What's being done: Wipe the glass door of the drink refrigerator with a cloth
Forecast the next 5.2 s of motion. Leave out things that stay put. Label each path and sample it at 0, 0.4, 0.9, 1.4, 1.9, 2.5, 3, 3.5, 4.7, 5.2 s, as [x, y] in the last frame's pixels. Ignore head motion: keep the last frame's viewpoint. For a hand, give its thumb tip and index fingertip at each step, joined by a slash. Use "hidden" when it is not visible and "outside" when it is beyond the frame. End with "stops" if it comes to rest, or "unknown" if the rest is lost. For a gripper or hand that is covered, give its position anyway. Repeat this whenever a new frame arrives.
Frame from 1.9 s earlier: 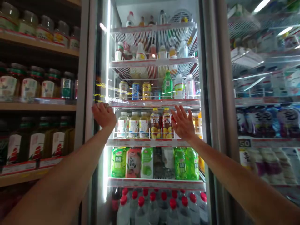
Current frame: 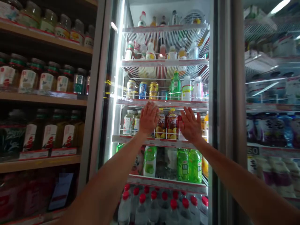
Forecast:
small pale cleaning cloth: [151, 109] [155, 116] [149, 116] [132, 117] [142, 127] [122, 125] [126, 127] hidden [154, 130] [141, 127]
left hand: [159, 116]/[160, 107] [158, 120]/[160, 113] [154, 123]/[154, 115] [138, 123]/[137, 115] [146, 132]/[145, 124] [133, 129]/[132, 121] [137, 130]/[134, 122] unknown
right hand: [180, 121]/[180, 109] [180, 121]/[180, 110] [180, 121]/[180, 110] [180, 121]/[180, 110] [180, 125]/[184, 111] [177, 129]/[179, 117] stops

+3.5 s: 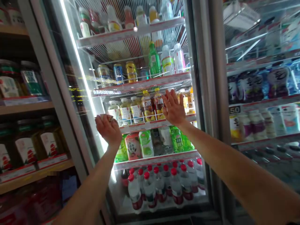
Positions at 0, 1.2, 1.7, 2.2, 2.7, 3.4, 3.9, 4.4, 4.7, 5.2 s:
small pale cleaning cloth: hidden [139, 115] [124, 116] [111, 120] [98, 124] [130, 118] [122, 115] [116, 107] [147, 107] [142, 107]
right hand: [163, 108]/[161, 96] [163, 108]/[161, 94] [164, 108]/[162, 96] [164, 108]/[161, 96] [164, 108]/[162, 96] [164, 107]/[161, 96] [165, 107]/[162, 97] [166, 107]/[163, 96] [158, 114]/[150, 102] [145, 115]/[143, 110]

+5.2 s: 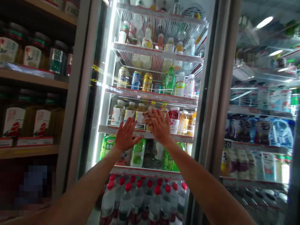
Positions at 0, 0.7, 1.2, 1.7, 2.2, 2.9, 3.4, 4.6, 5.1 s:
small pale cleaning cloth: [150, 116] [185, 102] [181, 93] [188, 135] [185, 162] [177, 134] [168, 129] [176, 138] [160, 155]
left hand: [142, 137]/[137, 121] [141, 137]/[137, 121] [141, 137]/[137, 122] [140, 137]/[137, 123] [136, 153]/[137, 141] [133, 168]/[137, 154] [129, 175]/[136, 159] [129, 179]/[135, 162] [151, 176]/[149, 158]
right hand: [151, 124]/[149, 119] [184, 111]/[185, 101] [178, 101]/[176, 93] [185, 144]/[183, 135] [187, 168]/[180, 161] [175, 144]/[173, 135] [166, 139]/[162, 130] [173, 149]/[172, 140] [165, 161]/[158, 155]

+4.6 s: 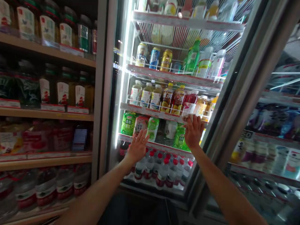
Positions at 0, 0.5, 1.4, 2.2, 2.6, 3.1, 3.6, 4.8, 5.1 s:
small pale cleaning cloth: [190, 119] [173, 132] [202, 127] [183, 143] [167, 145] [159, 134] [151, 124] [116, 130] [114, 130]
left hand: [145, 146]/[150, 135] [164, 146]/[163, 133] [155, 141]/[156, 130] [144, 150]/[148, 138] [143, 150]/[147, 138] [136, 141]/[137, 129] [131, 140]/[132, 128] [98, 130]/[101, 118] [99, 128]/[102, 117]
right hand: [185, 129]/[185, 121] [177, 137]/[170, 131] [199, 135]/[198, 125] [185, 149]/[177, 142] [170, 149]/[161, 145] [159, 140]/[152, 134] [152, 131]/[145, 124] [112, 134]/[109, 130] [112, 136]/[107, 131]

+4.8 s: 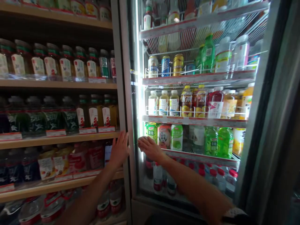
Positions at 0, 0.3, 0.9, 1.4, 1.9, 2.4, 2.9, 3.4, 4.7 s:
small pale cleaning cloth: [143, 143] [141, 143] [174, 143] [206, 134] [237, 131] [252, 122] [214, 117] [226, 107] [203, 109]
left hand: [127, 145]/[128, 133] [128, 143]/[128, 132] [152, 152]/[155, 140] [177, 151]/[180, 140] [180, 138]/[181, 124] [180, 129]/[176, 116] [178, 127]/[173, 115] [178, 128]/[173, 115] [176, 129]/[173, 116]
right hand: [140, 147]/[137, 144] [140, 150]/[135, 145] [177, 153]/[169, 146] [207, 146]/[201, 136] [233, 141]/[231, 128] [247, 129]/[251, 114] [218, 121]/[209, 112] [225, 115]/[218, 104] [205, 116]/[197, 108]

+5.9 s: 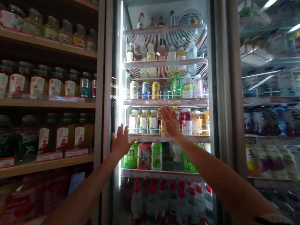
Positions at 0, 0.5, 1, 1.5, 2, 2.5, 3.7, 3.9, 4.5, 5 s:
small pale cleaning cloth: [163, 113] [149, 109] [123, 113] [118, 128] [147, 110] [178, 95] [188, 95] [183, 96] [189, 95] [153, 94]
left hand: [134, 138]/[126, 126] [126, 138]/[121, 127] [113, 132]/[106, 121] [106, 122]/[104, 111] [133, 116]/[130, 105] [159, 112]/[154, 100] [185, 101]/[184, 93] [194, 102]/[191, 94] [193, 100]/[196, 94] [160, 96]/[159, 90]
right hand: [162, 122]/[157, 114] [148, 118]/[143, 110] [123, 117]/[118, 113] [117, 132]/[113, 131] [151, 115]/[143, 111] [178, 102]/[172, 95] [188, 100]/[189, 88] [202, 100]/[205, 89] [195, 107]/[197, 97] [194, 107]/[197, 97]

